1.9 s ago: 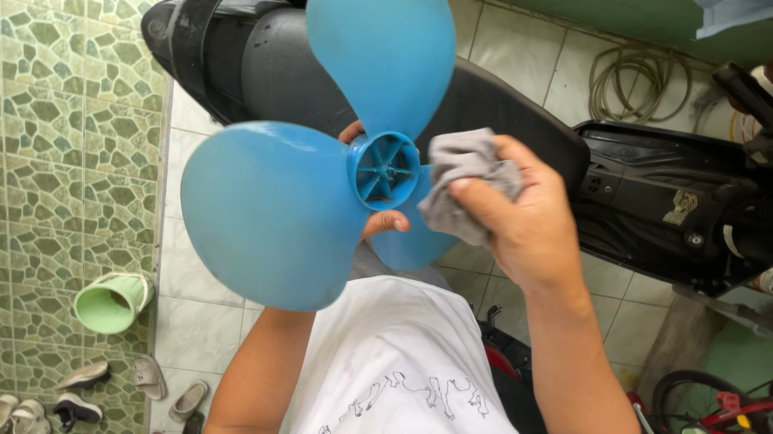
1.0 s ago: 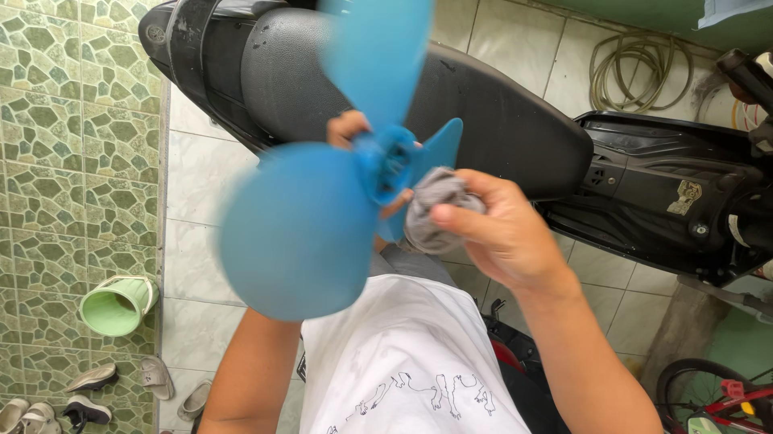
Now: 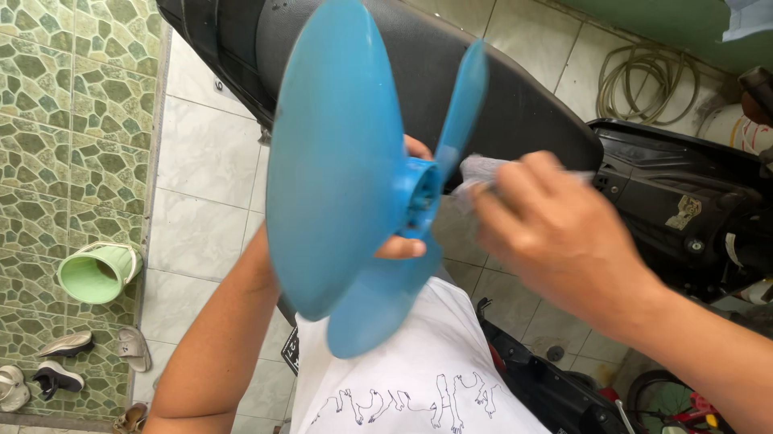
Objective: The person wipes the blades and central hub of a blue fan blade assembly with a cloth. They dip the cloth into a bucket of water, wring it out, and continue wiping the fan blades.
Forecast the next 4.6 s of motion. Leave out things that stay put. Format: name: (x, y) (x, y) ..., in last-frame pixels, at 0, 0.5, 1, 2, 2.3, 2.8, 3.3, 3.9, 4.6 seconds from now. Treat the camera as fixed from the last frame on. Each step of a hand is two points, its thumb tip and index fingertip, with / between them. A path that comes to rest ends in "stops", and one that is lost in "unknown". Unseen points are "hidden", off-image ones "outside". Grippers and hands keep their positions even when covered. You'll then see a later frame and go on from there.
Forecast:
blue three-blade fan propeller: (408, 197) (402, 197) (399, 180) (438, 174) (423, 165) (400, 98) (400, 58) (405, 109) hidden
gray cloth: (486, 178) (481, 184) (466, 215) (455, 207) (566, 168) (533, 140) (565, 190) (306, 171) (259, 251)
left hand: (418, 232)/(415, 162) (407, 226)/(402, 163) (405, 207)/(402, 153) (410, 188)/(403, 149) (412, 191)/(408, 156) (394, 116)/(392, 106) (379, 99)/(351, 74) (310, 244)/(319, 205) (238, 280)/(233, 284)
right hand: (487, 234)/(471, 194) (471, 215)/(451, 188) (448, 245)/(439, 190) (429, 243)/(408, 202) (587, 172)/(586, 112) (590, 115)/(590, 84) (626, 168)/(614, 135) (350, 169)/(341, 112) (261, 209)/(263, 195)

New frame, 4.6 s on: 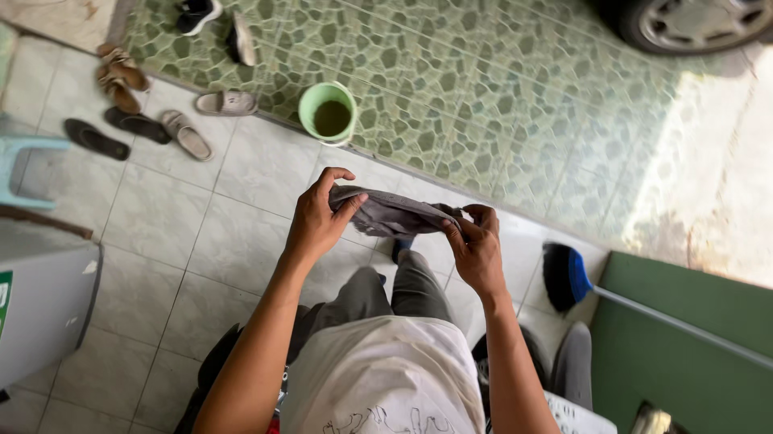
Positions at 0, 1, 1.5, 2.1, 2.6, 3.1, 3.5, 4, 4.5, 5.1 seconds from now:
gray cloth: (396, 213) (277, 121) (298, 89) (298, 77) (296, 80) (293, 73) (289, 81) (291, 83) (289, 91) (285, 93)
left hand: (364, 195)/(348, 183) (257, 104)/(256, 100) (281, 89)/(290, 74) (286, 88)/(296, 69) (280, 78)/(284, 63) (287, 95)/(287, 76) (277, 80)/(276, 66) (287, 83)/(283, 78) (281, 77)/(287, 82) (291, 109)/(286, 104)
right hand: (444, 221)/(447, 216) (290, 144)/(302, 146) (303, 103)/(314, 90) (291, 85)/(305, 69) (298, 90)/(301, 86) (295, 84)/(299, 74) (293, 92)/(297, 76) (292, 88)/(295, 84) (293, 102)/(300, 80) (285, 85)/(277, 88)

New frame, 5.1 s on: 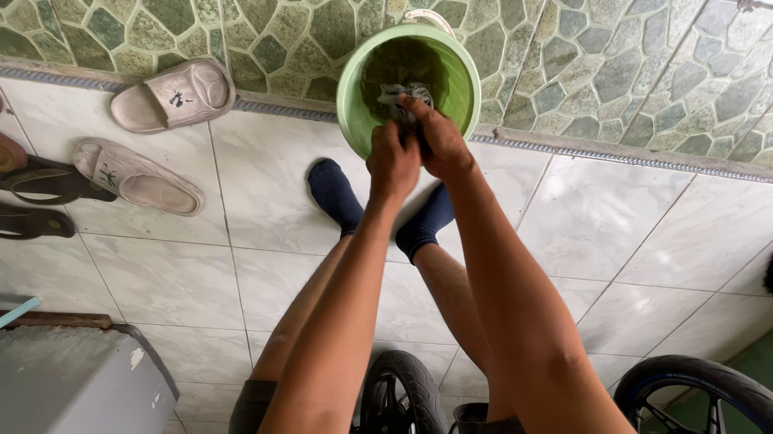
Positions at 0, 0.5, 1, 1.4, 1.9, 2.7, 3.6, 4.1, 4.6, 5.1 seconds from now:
gray cloth: (405, 106) (402, 134) (393, 87) (381, 100) (383, 120) (364, 99) (366, 99) (371, 109) (378, 101) (576, 338)
left hand: (415, 135)/(403, 123) (375, 132)/(385, 80) (389, 137)/(376, 86) (340, 128)/(361, 71) (361, 96)/(367, 85) (350, 105)/(349, 101) (349, 106)/(354, 81) (358, 125)/(357, 127) (375, 133)/(358, 98) (582, 374)/(558, 304)
right hand: (406, 95)/(389, 99) (387, 146)/(382, 134) (389, 90)/(394, 88) (373, 122)/(373, 97) (366, 135)/(379, 126) (359, 105)/(368, 98) (371, 119)/(376, 109) (371, 111)/(374, 111) (382, 128)/(399, 85) (625, 376)/(599, 318)

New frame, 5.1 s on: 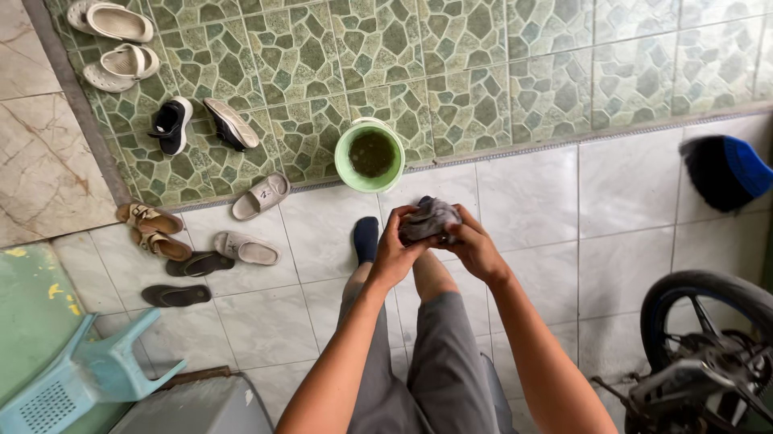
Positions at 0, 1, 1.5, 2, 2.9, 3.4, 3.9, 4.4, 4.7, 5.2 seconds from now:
gray cloth: (429, 221) outside outside outside outside outside outside outside outside outside
left hand: (436, 238)/(419, 207) outside outside outside outside outside outside outside outside outside
right hand: (446, 227)/(440, 212) outside outside outside outside outside outside outside outside outside

